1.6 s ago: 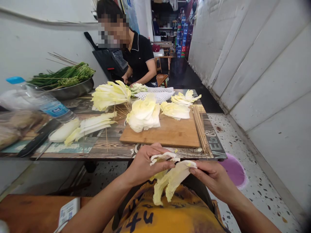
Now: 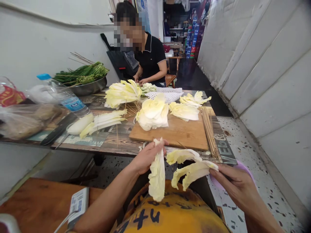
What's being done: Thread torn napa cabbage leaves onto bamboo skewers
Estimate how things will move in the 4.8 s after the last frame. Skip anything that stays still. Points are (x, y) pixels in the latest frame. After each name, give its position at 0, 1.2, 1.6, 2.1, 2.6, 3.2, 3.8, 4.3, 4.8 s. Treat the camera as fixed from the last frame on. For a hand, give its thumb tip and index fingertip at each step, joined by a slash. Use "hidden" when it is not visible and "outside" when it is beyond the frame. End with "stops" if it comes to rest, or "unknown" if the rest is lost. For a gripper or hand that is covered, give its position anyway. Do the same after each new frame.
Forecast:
bamboo skewer with cabbage leaves: (193, 167) (217, 161) (193, 169) (192, 170) (193, 170) (195, 171) (194, 168) (188, 162) (176, 164)
narrow napa cabbage leaf: (157, 172) (167, 145) (165, 150) (169, 150) (169, 151) (173, 155) (174, 156) (174, 160) (164, 153)
left hand: (165, 141)/(168, 145) (149, 154)/(157, 147) (156, 158)/(163, 154) (156, 157)/(163, 154) (157, 159)/(164, 155) (163, 164)/(169, 159) (167, 165)/(173, 160) (163, 154)/(159, 132) (168, 156)/(166, 158)
right hand: (212, 172)/(203, 164) (241, 179)/(237, 159) (221, 183)/(207, 168) (223, 182)/(206, 168) (226, 185)/(208, 168) (229, 181)/(209, 167) (225, 176)/(205, 165) (207, 161)/(197, 155) (203, 171)/(193, 169)

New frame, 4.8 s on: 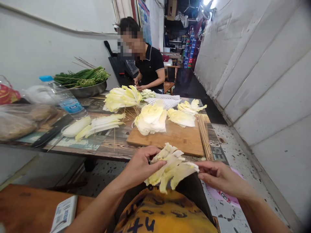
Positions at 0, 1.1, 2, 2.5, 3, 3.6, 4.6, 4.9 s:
bamboo skewer with cabbage leaves: (174, 168) (100, 126) (99, 115) (105, 113) (105, 119) (112, 119) (108, 121) (108, 121)
long napa cabbage leaf: hidden hidden hidden hidden hidden hidden (190, 126) (179, 136)
left hand: (166, 160)/(165, 163) (89, 126)/(88, 115) (96, 111)/(96, 107) (98, 113)/(100, 109) (104, 114)/(100, 107) (115, 123)/(114, 113) (189, 126)/(190, 126) (187, 129)/(187, 131)
right hand: (199, 175)/(190, 174) (127, 139)/(123, 142) (96, 132)/(93, 135) (91, 134)/(89, 134) (88, 142)/(94, 141) (149, 150)/(145, 148) (210, 132)/(210, 137) (213, 129)/(209, 132)

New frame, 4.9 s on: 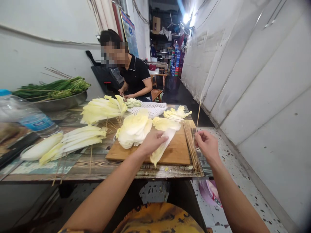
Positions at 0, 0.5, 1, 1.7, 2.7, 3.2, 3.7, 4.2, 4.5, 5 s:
thin bamboo skewer: (199, 116) (162, 164) (160, 161) (175, 165) (174, 166) (176, 165) (175, 165) stops
long napa cabbage leaf: (162, 146) (153, 166) (152, 171) (145, 173) (145, 177) (145, 178) (145, 178) (145, 178) (146, 179) (146, 181)
left hand: (170, 138)/(171, 139) (159, 147)/(160, 148) (162, 155)/(162, 157) (153, 153)/(154, 157) (156, 159)/(158, 164) (156, 157)/(157, 163) (157, 157)/(157, 163) (156, 157)/(157, 163) (156, 159)/(158, 164) (158, 163)/(160, 168)
right hand: (195, 135)/(192, 138) (169, 175)/(168, 178) (165, 166)/(162, 161) (187, 175)/(178, 166) (185, 174)/(174, 166) (190, 174)/(178, 166) stops

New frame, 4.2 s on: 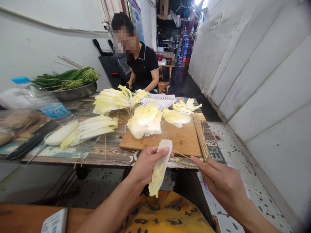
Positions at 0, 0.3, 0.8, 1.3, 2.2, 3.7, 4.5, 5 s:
thin bamboo skewer: (190, 158) (189, 158) (189, 160) (187, 161) (177, 158) (192, 151) stops
long napa cabbage leaf: (160, 168) (161, 168) (161, 170) (162, 176) (173, 179) (192, 165) stops
left hand: (171, 148)/(171, 154) (171, 150)/(171, 155) (172, 154)/(173, 158) (175, 159)/(176, 163) (188, 166)/(188, 171) (175, 141)/(173, 139) (176, 140)/(174, 140) (179, 141)/(176, 140)
right hand: (205, 168)/(192, 158) (205, 168)/(191, 158) (205, 168)/(191, 159) (197, 165)/(186, 162) (192, 165)/(187, 170) (209, 164)/(202, 163) (210, 165)/(203, 165) (211, 165)/(204, 165)

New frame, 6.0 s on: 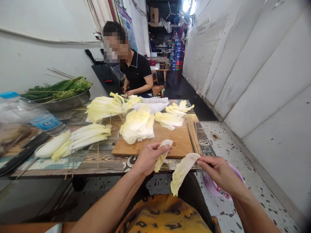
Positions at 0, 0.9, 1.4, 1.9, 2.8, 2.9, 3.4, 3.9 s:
thin bamboo skewer: (184, 153) (188, 154) (209, 149) (210, 153) (199, 153) (199, 153) (190, 151) (188, 152)
long napa cabbage leaf: (183, 172) (177, 170) (199, 156) (201, 158) (193, 158) (193, 158) (187, 161) (186, 163)
small napa cabbage leaf: (163, 154) (172, 159) (200, 149) (202, 151) (193, 151) (193, 151) (186, 154) (185, 156)
pale napa cabbage leaf: hidden hidden hidden hidden (173, 128) (174, 129) (165, 142) (164, 150)
left hand: (170, 146)/(170, 145) (181, 155)/(179, 156) (175, 133)/(178, 131) (178, 125)/(179, 121) (173, 129)/(171, 127) (173, 130)/(172, 129) (172, 137)/(172, 137) (172, 140)/(172, 139)
right hand: (198, 162)/(190, 163) (192, 161)/(189, 168) (219, 159)/(214, 159) (219, 162)/(216, 165) (209, 161)/(205, 162) (209, 160)/(204, 160) (203, 161)/(198, 162) (201, 161)/(197, 166)

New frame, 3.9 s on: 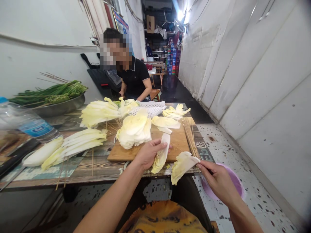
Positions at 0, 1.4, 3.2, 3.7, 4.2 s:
thin bamboo skewer: (186, 156) (186, 157) outside outside outside
long napa cabbage leaf: (184, 167) (185, 172) outside outside outside
small napa cabbage leaf: (183, 159) (183, 163) (182, 229) (188, 230) (195, 230)
pale napa cabbage leaf: (161, 154) (160, 157) outside outside outside
left hand: (169, 144)/(169, 143) (169, 148)/(169, 152) (158, 232)/(168, 232) outside outside/(158, 223)
right hand: (198, 164)/(194, 169) (200, 165)/(193, 168) outside/(193, 217) unknown

